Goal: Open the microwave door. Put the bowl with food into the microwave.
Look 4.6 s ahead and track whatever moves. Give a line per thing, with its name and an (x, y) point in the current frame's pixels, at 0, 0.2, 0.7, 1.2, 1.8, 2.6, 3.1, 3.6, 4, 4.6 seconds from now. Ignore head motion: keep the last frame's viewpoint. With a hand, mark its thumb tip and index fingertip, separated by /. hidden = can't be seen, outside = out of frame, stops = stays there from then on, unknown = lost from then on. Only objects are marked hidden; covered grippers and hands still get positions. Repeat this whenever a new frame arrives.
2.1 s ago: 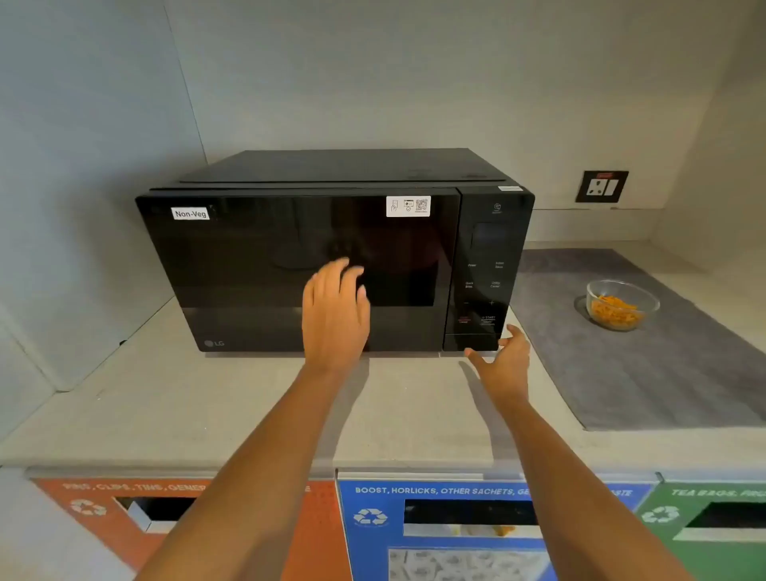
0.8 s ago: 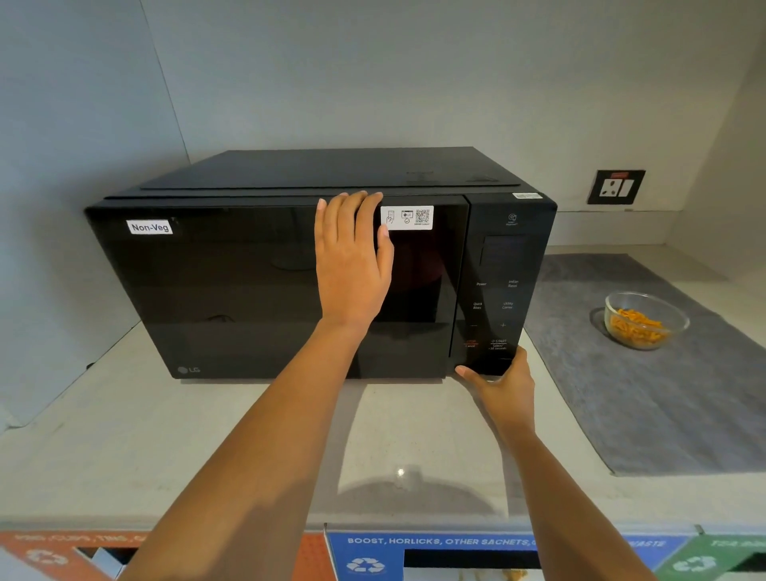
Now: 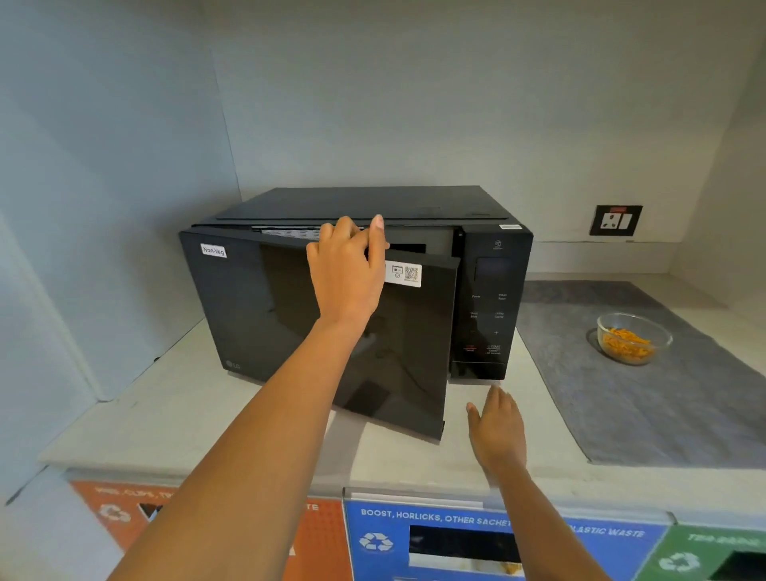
black microwave door: (317, 327) (306, 339) (250, 370) (150, 417) (106, 409) (107, 406) (120, 394) stops
left hand: (377, 218)/(382, 240) (358, 210)/(368, 255) (232, 280)/(223, 276) (141, 285)/(145, 282) (106, 289)/(111, 270) (126, 295)/(115, 258) (203, 286)/(197, 275) (484, 299)/(475, 312) (606, 299)/(596, 311) (604, 316)/(614, 327)
right hand: (469, 402)/(496, 383) (468, 407)/(486, 388) (467, 412)/(484, 391) (468, 413)/(485, 391) (467, 412)/(484, 390) (466, 413)/(484, 390) (492, 398)/(500, 390) (599, 332)/(611, 314) (623, 348)/(674, 316) (618, 360)/(655, 328)

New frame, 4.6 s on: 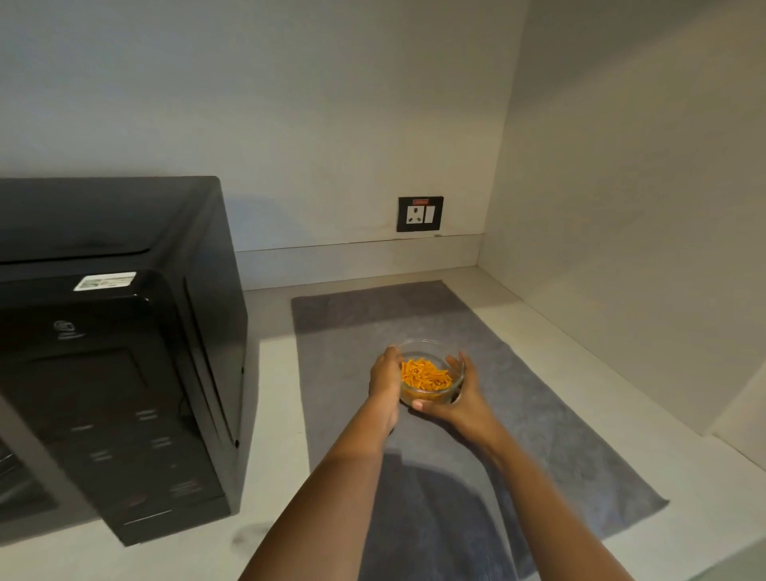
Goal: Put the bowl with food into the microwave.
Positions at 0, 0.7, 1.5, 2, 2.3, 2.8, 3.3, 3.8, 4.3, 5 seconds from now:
glass bowl of orange food: (427, 374) (399, 383) outside outside outside outside outside outside outside outside
left hand: (397, 348)/(413, 356) (369, 353)/(381, 358) outside outside outside outside outside outside outside outside
right hand: (411, 412)/(452, 353) (379, 443)/(423, 358) outside outside outside outside outside outside outside outside

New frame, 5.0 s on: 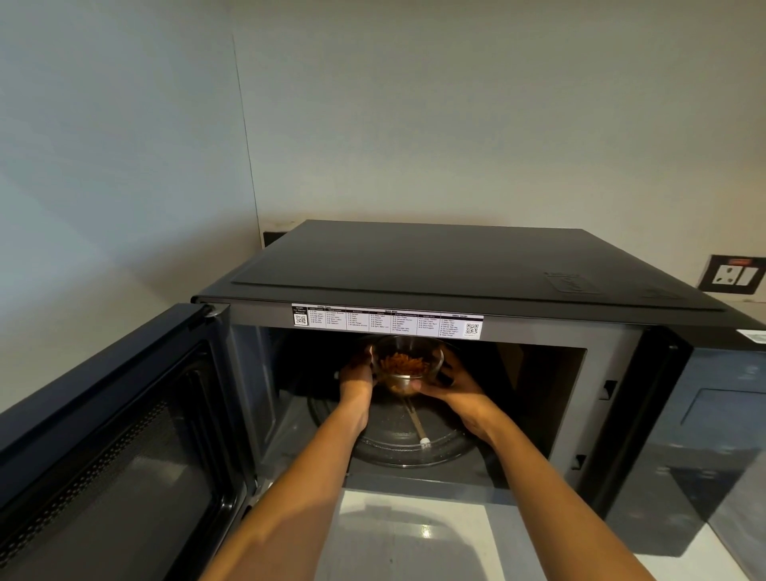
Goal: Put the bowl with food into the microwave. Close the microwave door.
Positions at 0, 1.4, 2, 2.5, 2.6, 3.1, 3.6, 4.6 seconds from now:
black microwave door: (110, 477) (110, 477) (110, 477) (110, 477) (110, 477) (60, 506) (114, 525) (352, 392)
left hand: (368, 352)/(379, 351) (376, 369)/(377, 370) (347, 402)/(358, 387) (249, 479)/(266, 425) (205, 471)/(230, 410) (54, 464)/outside (13, 551)/(41, 473) (448, 377)/(364, 343)
right hand: (411, 390)/(425, 346) (423, 390)/(434, 359) (483, 467)/(481, 435) outside/(582, 576) outside outside outside outside/(624, 554)

